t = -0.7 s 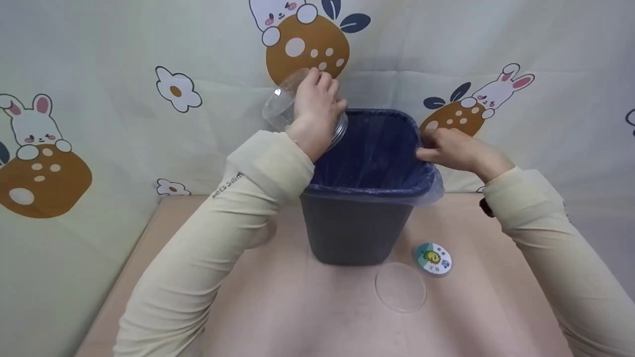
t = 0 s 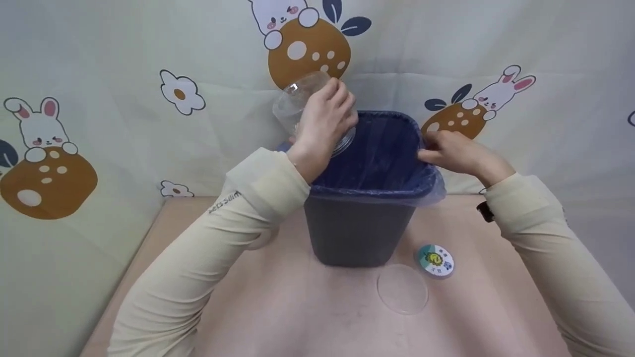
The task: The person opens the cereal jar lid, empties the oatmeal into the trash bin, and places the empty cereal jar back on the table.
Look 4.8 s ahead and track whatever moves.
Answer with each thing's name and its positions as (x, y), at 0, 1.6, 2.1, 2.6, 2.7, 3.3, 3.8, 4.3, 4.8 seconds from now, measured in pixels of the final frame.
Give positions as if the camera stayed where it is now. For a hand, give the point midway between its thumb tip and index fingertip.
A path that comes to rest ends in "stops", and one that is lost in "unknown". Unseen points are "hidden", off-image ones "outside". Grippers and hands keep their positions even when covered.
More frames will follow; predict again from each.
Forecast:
clear plastic cereal jar: (312, 112) (340, 117) (352, 107) (352, 129) (353, 123) (313, 107) (257, 128) (259, 198) (270, 245)
left hand: (321, 129) (343, 93) (367, 102) (354, 112) (352, 109) (307, 112) (252, 138) (252, 203) (262, 247)

